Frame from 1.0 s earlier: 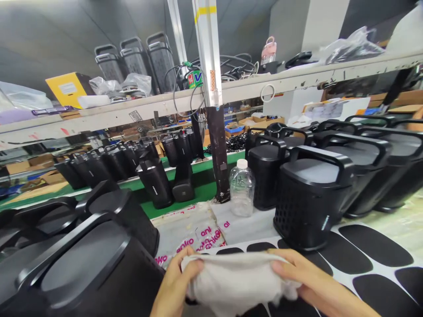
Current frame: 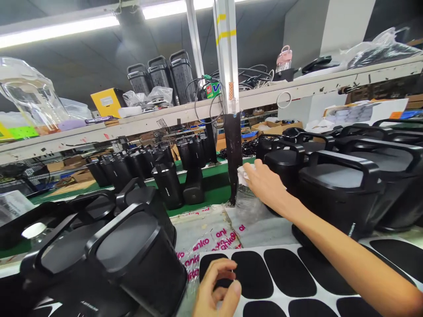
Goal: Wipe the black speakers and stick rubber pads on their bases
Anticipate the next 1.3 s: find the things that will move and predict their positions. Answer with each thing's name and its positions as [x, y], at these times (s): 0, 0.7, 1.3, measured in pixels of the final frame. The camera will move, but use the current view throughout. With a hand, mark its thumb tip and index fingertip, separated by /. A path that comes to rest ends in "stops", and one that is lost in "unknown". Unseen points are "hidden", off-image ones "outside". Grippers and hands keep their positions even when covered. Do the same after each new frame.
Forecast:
white wiping cloth: [244, 175] [251, 281] [253, 264]
clear plastic bottle with white cap: [249, 199] [235, 221] [222, 224]
left hand: [239, 275]/[237, 264] [250, 229]/[218, 208] [231, 223]/[197, 206]
right hand: [248, 174]/[246, 170] [248, 242]/[239, 240] [250, 221]/[238, 224]

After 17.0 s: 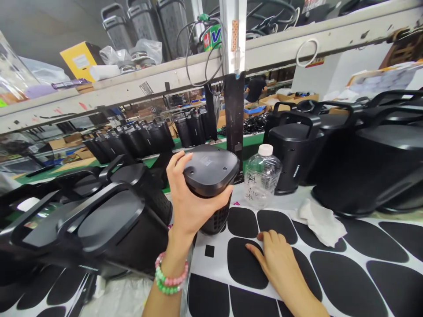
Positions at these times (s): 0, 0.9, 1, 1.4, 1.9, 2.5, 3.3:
black speaker with handle: [210, 187] [209, 186] [210, 186] [207, 187] [241, 217] [234, 239] [231, 239]
black rubber pad: [247, 262] [247, 262] [246, 262] [248, 274] [359, 223] [253, 244] [246, 242]
left hand: [227, 184]/[193, 154] [228, 186]/[192, 160] [229, 187]/[194, 160] [226, 190]/[190, 164] [250, 247]/[212, 198] [251, 285]/[188, 197] [252, 289]/[188, 197]
right hand: [247, 238]/[256, 241] [249, 242]/[242, 233] [249, 240]/[238, 229] [268, 279]/[262, 289] [364, 205]/[357, 200] [273, 229]/[282, 219] [265, 229]/[274, 217]

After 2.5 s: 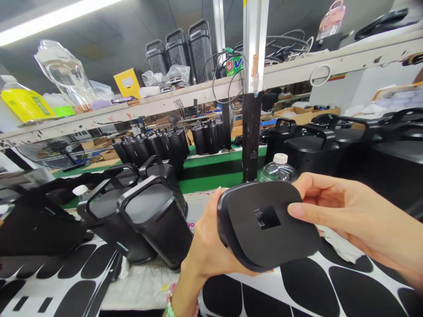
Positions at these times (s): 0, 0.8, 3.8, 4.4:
white wiping cloth: [340, 244] [340, 244] [336, 227] [235, 239]
black rubber pad: [272, 224] [259, 222] hidden hidden
left hand: [268, 272]/[220, 186] [269, 275]/[219, 187] [209, 238]/[205, 218] [206, 235]/[204, 220]
right hand: [288, 212]/[297, 210] [282, 214]/[289, 210] [338, 236]/[336, 235] [247, 251]/[237, 232]

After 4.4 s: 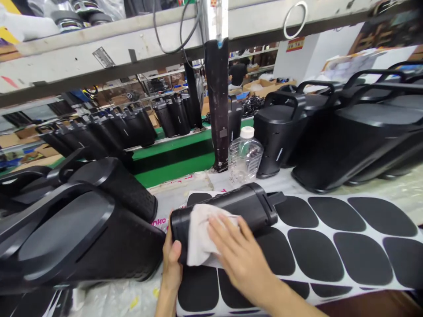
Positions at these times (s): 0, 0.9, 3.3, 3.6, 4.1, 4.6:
white wiping cloth: [206, 233] [216, 228] [207, 255] [277, 195] [279, 196] hidden
black speaker with handle: [228, 216] [242, 218] hidden [239, 241] [238, 238] [230, 235]
left hand: [175, 235]/[174, 214] [206, 270]/[187, 221] unknown
right hand: [219, 243]/[207, 226] [211, 239]/[202, 218] [193, 279]/[179, 257] [276, 207]/[271, 194] [287, 202]/[280, 208] unknown

